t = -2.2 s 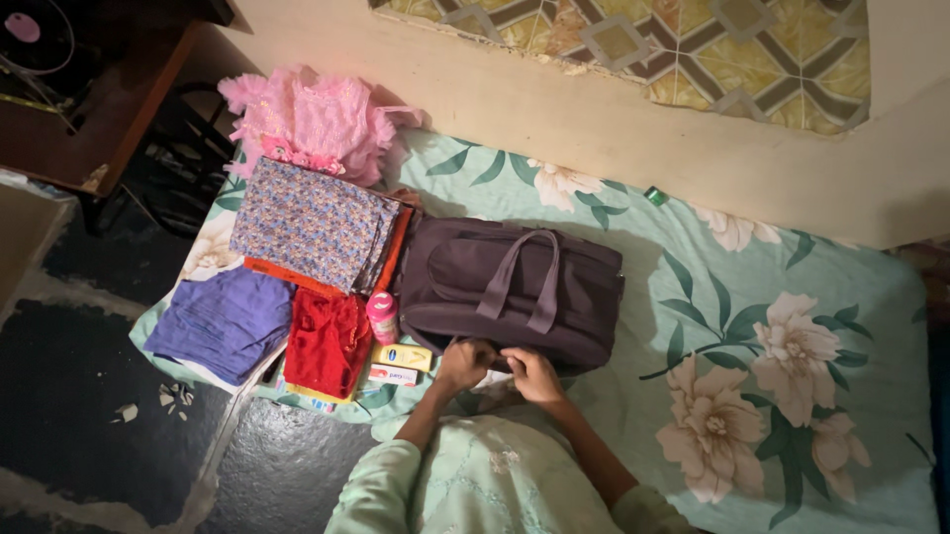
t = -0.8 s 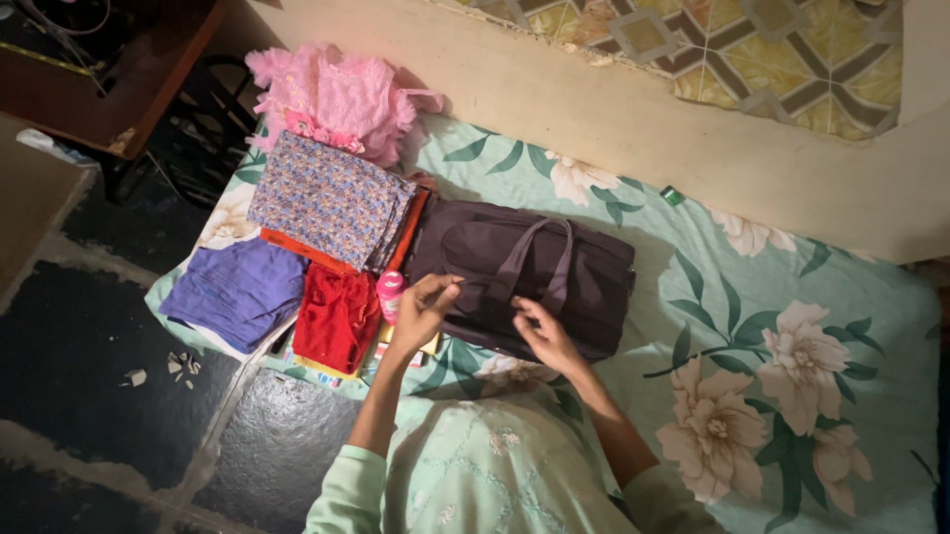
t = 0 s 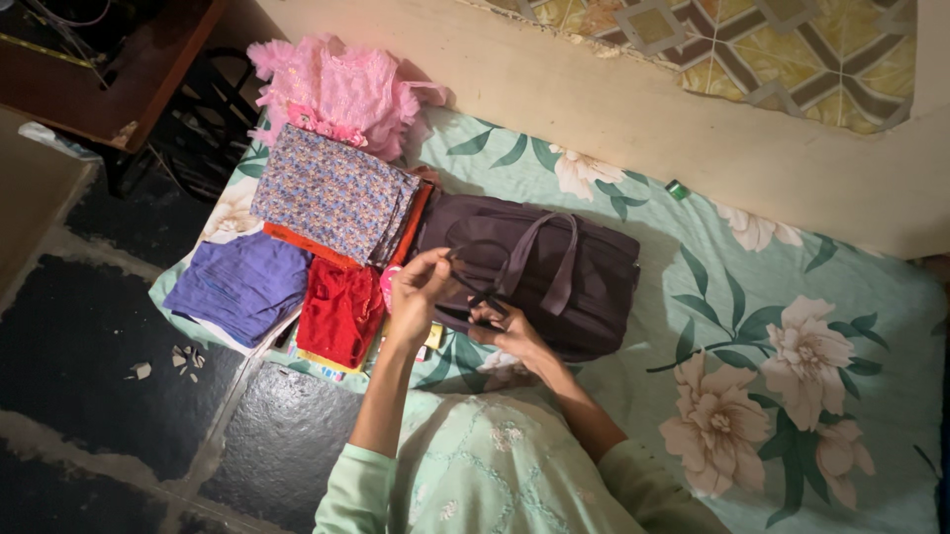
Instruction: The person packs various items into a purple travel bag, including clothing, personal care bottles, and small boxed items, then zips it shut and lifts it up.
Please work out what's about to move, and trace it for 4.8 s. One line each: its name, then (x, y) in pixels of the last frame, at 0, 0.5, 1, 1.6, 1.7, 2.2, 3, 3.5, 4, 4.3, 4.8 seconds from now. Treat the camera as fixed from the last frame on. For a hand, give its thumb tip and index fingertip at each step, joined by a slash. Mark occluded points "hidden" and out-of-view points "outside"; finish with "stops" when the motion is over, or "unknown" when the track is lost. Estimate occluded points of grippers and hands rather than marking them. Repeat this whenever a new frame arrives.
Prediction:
black cable: (469, 297) (399, 246) (399, 250) (505, 296) (510, 291) (512, 303) (459, 332) (437, 370) (449, 376) (447, 369) (440, 363)
left hand: (445, 263)/(451, 255) (364, 252)/(372, 243) (369, 259)/(371, 249) (482, 309)/(488, 294) (481, 322)/(496, 304) (497, 341)/(471, 295) (447, 357)/(450, 355) (414, 380)/(415, 376) (419, 371)/(409, 367) (418, 352)/(416, 341) (414, 356)/(413, 332)
right hand: (472, 336)/(473, 313) (507, 317)/(500, 317) (535, 322)/(527, 320) (524, 284)/(510, 284) (537, 276)/(513, 280) (527, 285)/(514, 282) (467, 307)/(453, 313) (455, 370)/(450, 371) (460, 388)/(456, 387) (453, 379)/(450, 376) (463, 366)/(457, 357)

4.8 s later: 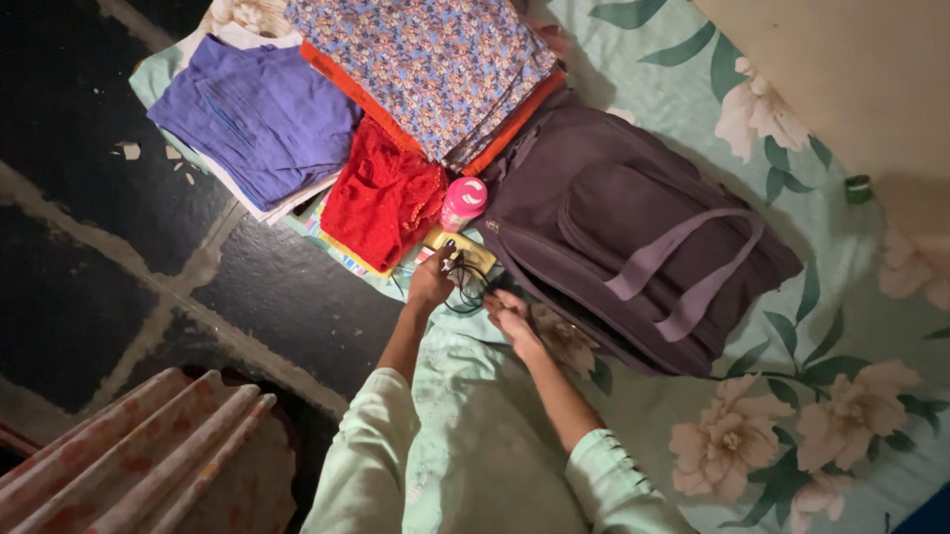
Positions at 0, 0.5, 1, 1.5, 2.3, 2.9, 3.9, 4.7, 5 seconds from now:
purple travel bag: (638, 237) (638, 237) (627, 252) (623, 250) (622, 249) (609, 238) (602, 263) (613, 248) (612, 243)
black cable: (468, 283) (483, 299) (473, 307) stops
left hand: (445, 278)/(452, 248) (475, 292)/(476, 283) (563, 345)/(571, 331) (541, 364)/(564, 338) (543, 370)/(564, 355) (561, 334)/(572, 291) (555, 340)/(564, 292) (556, 310)/(554, 292) (553, 298)/(542, 280)
right hand: (494, 303)/(490, 287) (558, 346)/(555, 334) (589, 372)/(596, 353) (609, 370)/(605, 345) (623, 312)/(621, 293) (575, 320)/(576, 317) (593, 346)/(593, 328) (584, 319)/(588, 295) (570, 330)/(574, 320)

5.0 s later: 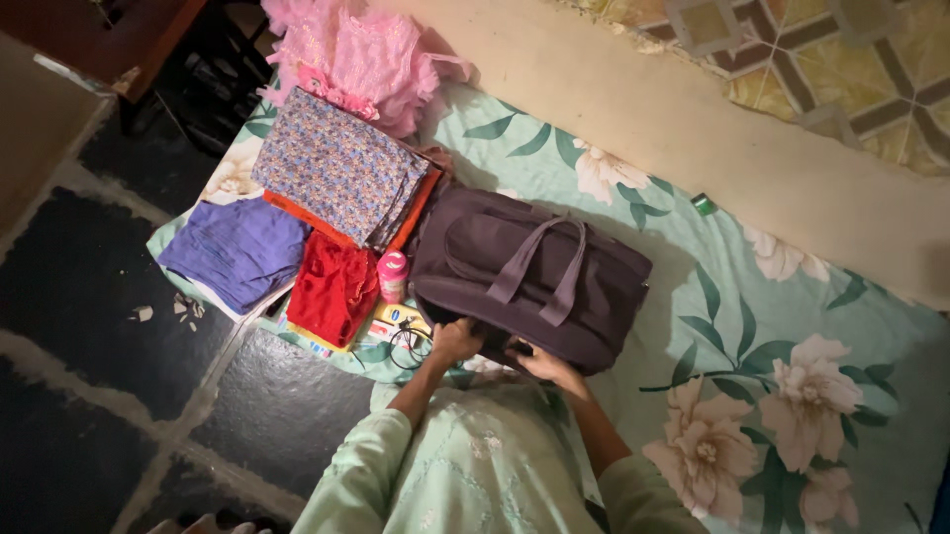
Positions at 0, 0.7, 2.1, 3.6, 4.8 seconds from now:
thin-framed eyeglasses: hidden (504, 339) (509, 341) (467, 324) (449, 374)
left hand: (486, 331)/(478, 322) (483, 323)/(479, 320) (476, 325)/(482, 321) (430, 318)/(435, 310) (431, 391)/(429, 390)
right hand: (505, 352)/(507, 343) (519, 348)/(525, 330) (541, 350)/(534, 341) (508, 340)/(506, 330) (484, 363)/(481, 364)

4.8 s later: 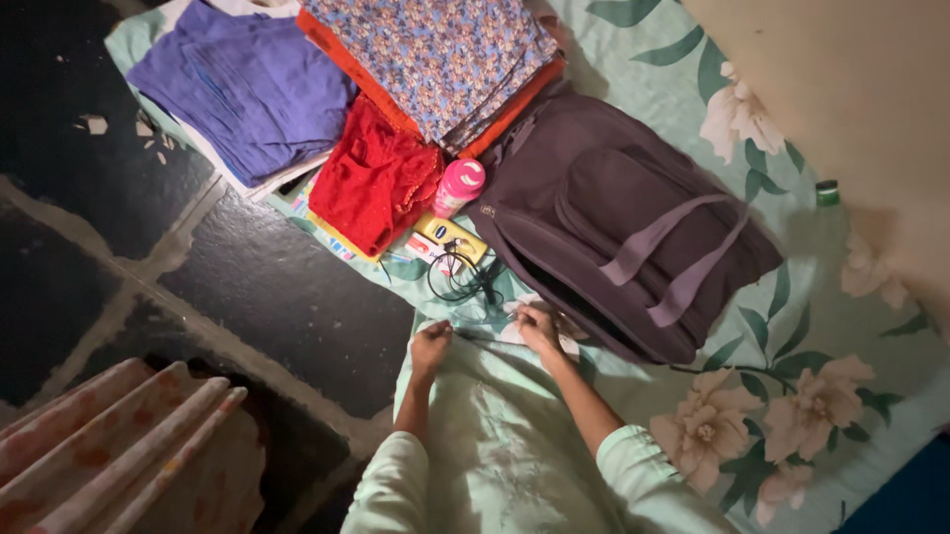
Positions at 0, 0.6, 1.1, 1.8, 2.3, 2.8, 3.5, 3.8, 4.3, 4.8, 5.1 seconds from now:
purple travel bag: (623, 227) (623, 227) (623, 227) (629, 247) (628, 259) (628, 260) (629, 257) (623, 257) (601, 253) stops
left hand: (451, 324)/(448, 319) (448, 319)/(447, 304) (441, 310)/(446, 296) (555, 354)/(590, 335) (557, 355)/(584, 339) (564, 362)/(572, 350) (584, 327)/(596, 311) (574, 325)/(590, 308) (568, 325)/(590, 291) (562, 325)/(583, 290) (562, 319)/(582, 289)
right hand: (517, 311)/(511, 309) (513, 311)/(511, 297) (520, 324)/(517, 312) (624, 356)/(632, 343) (623, 360)/(622, 344) (636, 336)/(633, 312) (641, 343)/(636, 320) (641, 375)/(637, 355) (559, 314)/(556, 288) (565, 320)/(564, 301) (567, 312)/(565, 293)

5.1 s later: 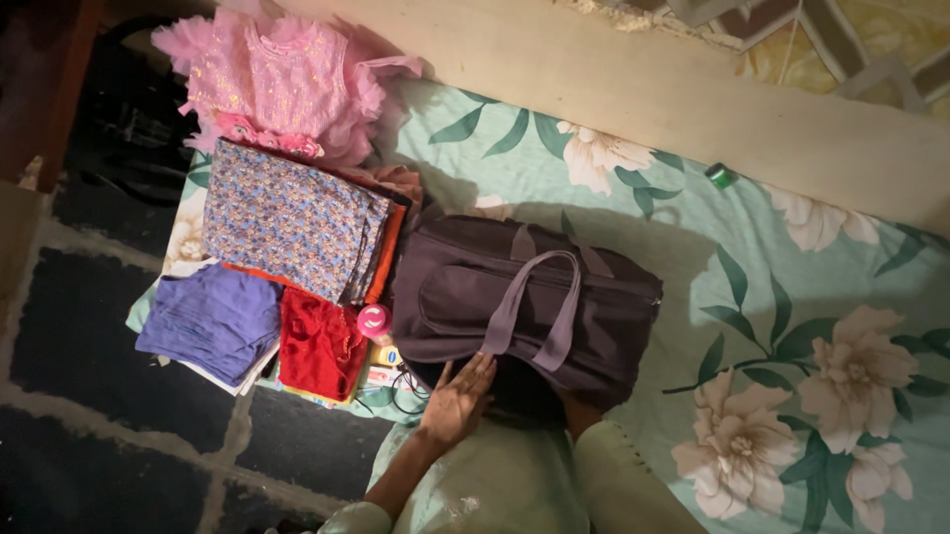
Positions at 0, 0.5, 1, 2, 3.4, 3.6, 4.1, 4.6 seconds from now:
purple travel bag: (524, 313) (528, 305) (531, 299) (530, 279) stops
pale blue comb: hidden hidden (538, 376) (524, 379) (420, 386) (428, 376) (441, 365) (432, 358)
left hand: (489, 397)/(492, 364) (489, 385)/(491, 378) (478, 380)/(484, 357) (476, 370)/(475, 353) (375, 391)/(368, 386) (382, 382)/(378, 374) (400, 367)/(395, 358) (396, 362)/(390, 354)
right hand: (532, 368)/(527, 351) (534, 364)/(527, 347) (540, 383)/(529, 368) (572, 388)/(573, 374) (463, 376)/(464, 369) (467, 372)/(472, 364) (483, 364)/(486, 354) (482, 361)/(473, 353)

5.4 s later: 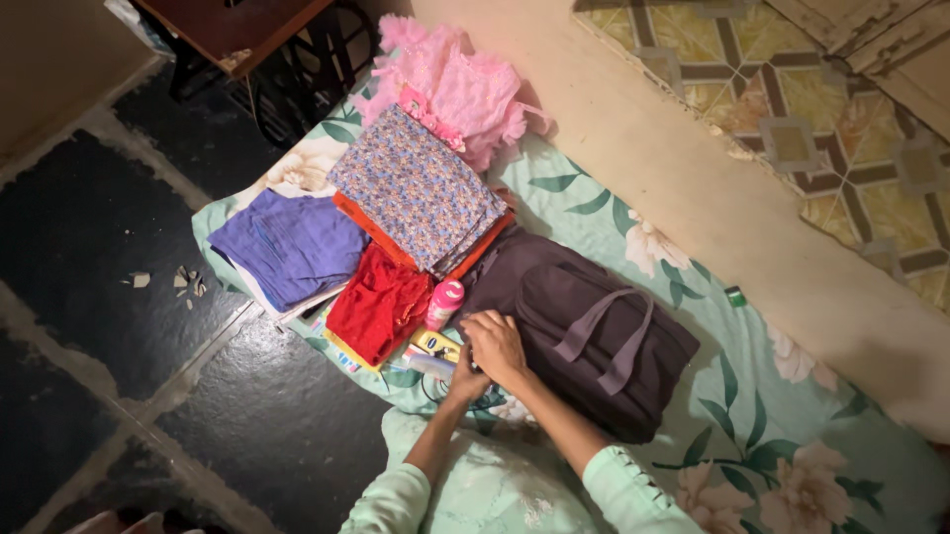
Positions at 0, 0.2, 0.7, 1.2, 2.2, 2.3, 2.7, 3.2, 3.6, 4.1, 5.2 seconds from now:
purple travel bag: (576, 329) (573, 335) (580, 338) (576, 337) (573, 343) (573, 344) (571, 346) stops
left hand: (497, 370)/(477, 339) (508, 368)/(486, 337) (509, 367)/(484, 337) (513, 365)/(504, 352) (494, 380)/(490, 359) (494, 378)/(488, 355) (495, 379)/(486, 358) (488, 379)/(488, 362) (490, 373)/(483, 356) (486, 375)/(465, 334) (495, 368)/(474, 337)
right hand: (471, 337)/(464, 327) (459, 333)/(455, 320) (460, 340)/(461, 325) (459, 341)/(458, 329) (466, 345)/(469, 334) (467, 346)/(468, 332) (470, 351)/(466, 333) (472, 358)/(468, 338) (479, 371)/(473, 355) (492, 380)/(486, 362) (513, 397)/(501, 376)

